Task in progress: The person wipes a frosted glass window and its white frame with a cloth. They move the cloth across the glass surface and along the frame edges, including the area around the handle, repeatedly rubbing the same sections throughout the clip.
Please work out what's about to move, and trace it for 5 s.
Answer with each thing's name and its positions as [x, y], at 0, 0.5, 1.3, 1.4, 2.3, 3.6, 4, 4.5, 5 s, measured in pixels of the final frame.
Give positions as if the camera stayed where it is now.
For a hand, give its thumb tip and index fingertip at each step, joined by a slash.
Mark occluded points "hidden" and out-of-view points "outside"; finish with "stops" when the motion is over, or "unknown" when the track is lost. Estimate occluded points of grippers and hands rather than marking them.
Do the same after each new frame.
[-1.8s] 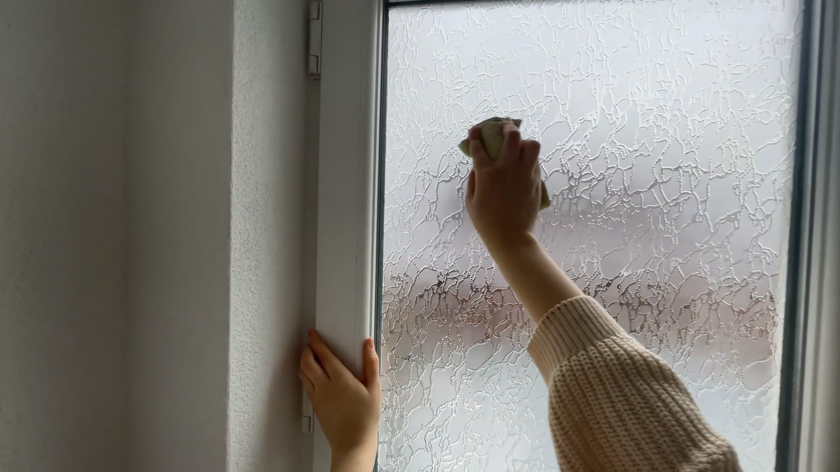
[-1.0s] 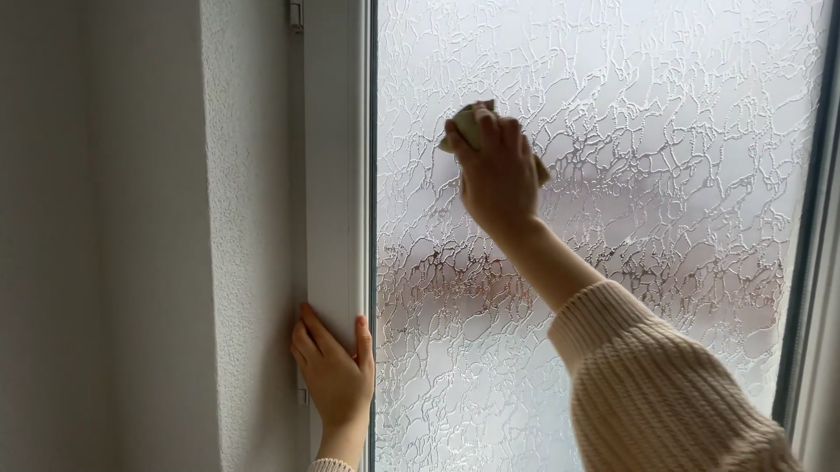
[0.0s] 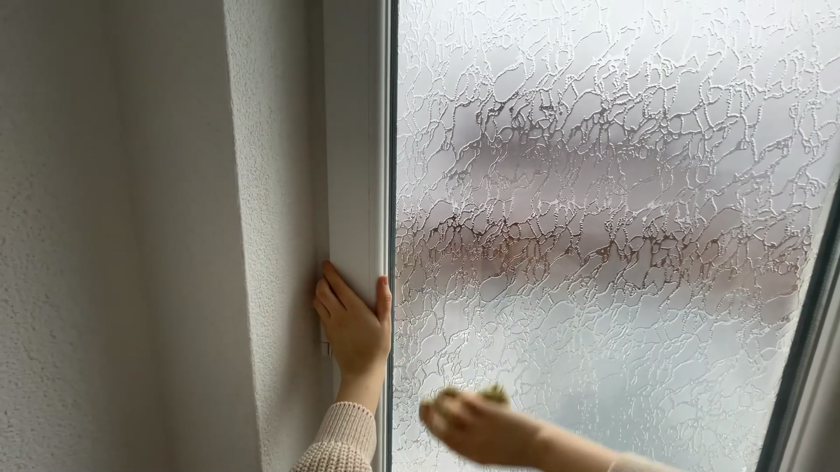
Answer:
light green cleaning cloth: [465, 401] [526, 268] [701, 158] [650, 241] [778, 154] [741, 119] [643, 345] [670, 81] [608, 268]
right hand: [463, 414]/[429, 408] [517, 278]/[483, 269] [675, 180]/[650, 155] [638, 251]/[605, 234] [748, 178]/[740, 141] [707, 143]/[754, 89] [640, 370]/[606, 351] [632, 110]/[646, 63] [588, 288]/[563, 276]

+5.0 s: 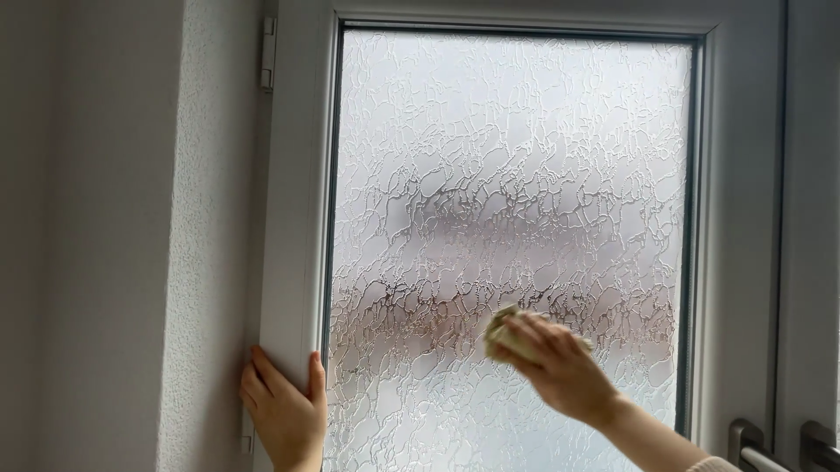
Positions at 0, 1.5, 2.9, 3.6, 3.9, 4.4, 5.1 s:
light green cleaning cloth: [525, 337] [390, 150] outside outside [538, 396] outside outside
left hand: [315, 359]/[253, 350] [315, 357]/[252, 348] outside stops
right hand: [511, 355]/[489, 346] [382, 182]/[353, 146] outside outside [529, 408]/[501, 399] outside outside

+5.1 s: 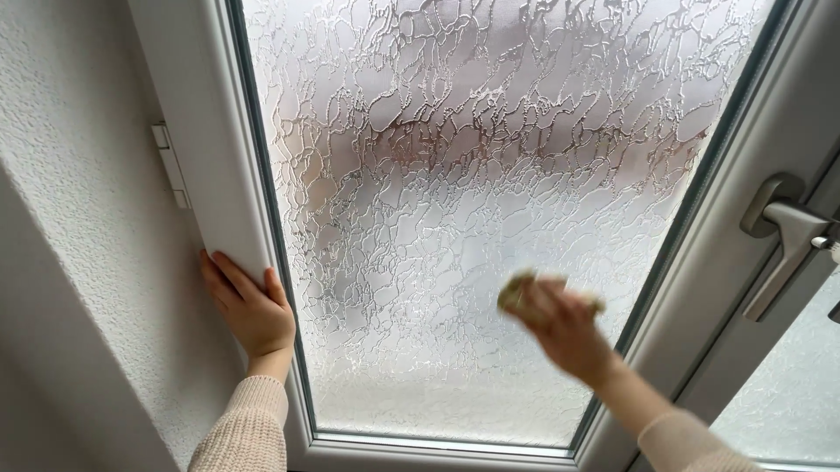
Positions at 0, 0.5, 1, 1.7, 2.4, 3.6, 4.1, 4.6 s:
light green cleaning cloth: [541, 298] [604, 290] [633, 273] [330, 373] [521, 428] [609, 314] [475, 384] [535, 100]
left hand: [273, 269]/[217, 253] [268, 269]/[217, 254] [264, 272]/[215, 254] [264, 272]/[216, 254] [259, 277]/[206, 258] [264, 281]/[204, 261] [258, 270]/[204, 251] [235, 155]/[167, 121]
right hand: [551, 307]/[505, 293] [606, 279]/[568, 286] [609, 302]/[619, 257] [324, 400]/[296, 375] [490, 437]/[524, 414] [600, 339]/[583, 312] [480, 399]/[443, 388] [503, 149]/[495, 88]

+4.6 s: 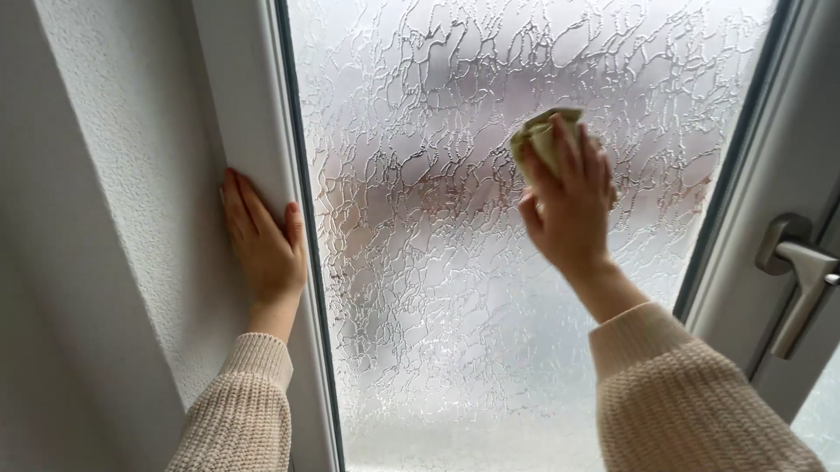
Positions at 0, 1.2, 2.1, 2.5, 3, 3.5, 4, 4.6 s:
light green cleaning cloth: [556, 148] [387, 367] [338, 151] [353, 307] [373, 457] outside outside outside
left hand: [292, 204]/[239, 178] [289, 209]/[235, 180] [277, 216]/[242, 184] [299, 301]/[275, 272] [318, 404]/[293, 378] [318, 403]/[288, 379] [318, 421]/[298, 396] [542, 457]/[542, 440]
right hand: [529, 192]/[520, 140] [396, 380]/[349, 369] [315, 171]/[291, 147] [341, 326]/[314, 307] outside/[334, 457] outside outside [552, 453]/[521, 446]

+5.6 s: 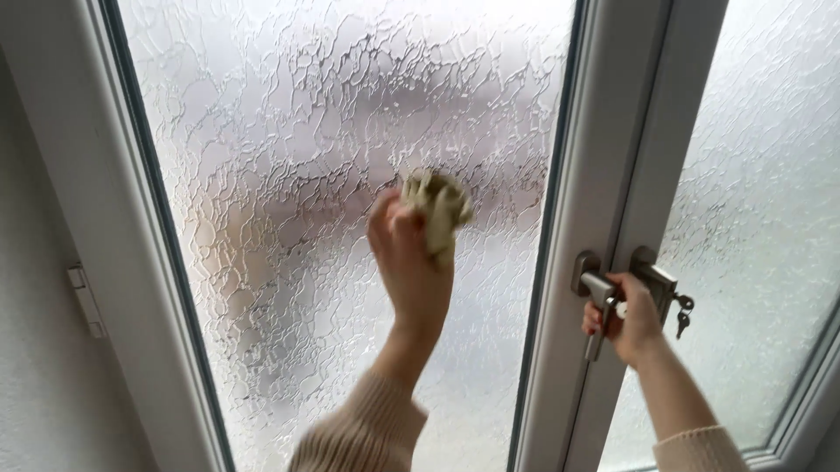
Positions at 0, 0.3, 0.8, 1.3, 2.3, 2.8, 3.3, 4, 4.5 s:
light green cleaning cloth: [436, 210] [493, 180] [524, 283] [562, 139] [501, 63] [485, 324] [366, 121] [267, 216] [496, 256]
left hand: [443, 218]/[424, 217] [498, 197]/[517, 144] [512, 276]/[544, 262] [556, 178]/[561, 108] [481, 80]/[488, 40] [471, 320]/[500, 312] [375, 143]/[343, 106] [295, 240]/[241, 202] [491, 263]/[504, 242]
right hand: [610, 268]/[597, 294] [613, 287]/[588, 296] [611, 291]/[604, 301] [610, 292]/[600, 296] [609, 292]/[598, 296] [610, 296]/[606, 299] stops

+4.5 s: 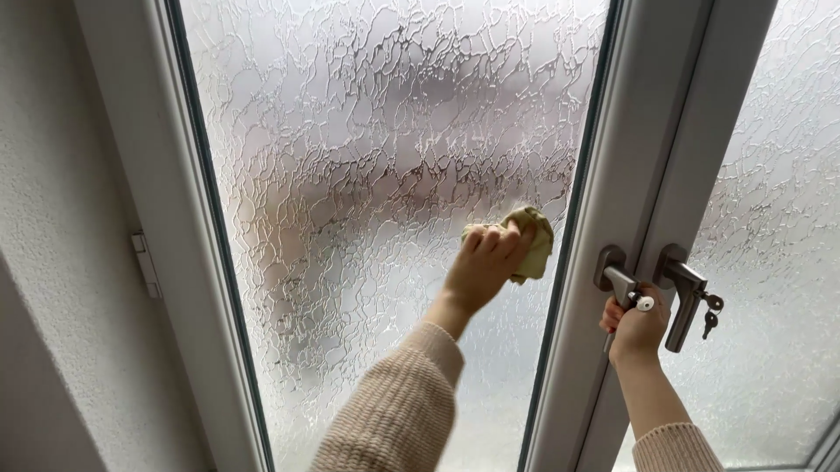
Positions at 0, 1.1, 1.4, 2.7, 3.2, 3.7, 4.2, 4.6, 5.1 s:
light green cleaning cloth: [518, 244] [435, 343] [278, 363] [551, 168] [480, 329] [581, 173] [479, 253] [508, 19] [492, 281]
left hand: [514, 251]/[527, 230] [422, 328]/[442, 322] [283, 360]/[263, 365] [527, 180]/[542, 151] [473, 319]/[477, 311] [558, 179]/[583, 145] [453, 249]/[476, 226] [502, 68]/[500, 1] [482, 283]/[507, 269]
right hand: [639, 292]/[630, 297] [643, 298]/[640, 306] [642, 297]/[640, 305] [637, 297]/[627, 299] [636, 308]/[633, 309] [654, 287]/[629, 278] [580, 183]/[659, 159] [586, 177]/[655, 164] [589, 176]/[655, 164]

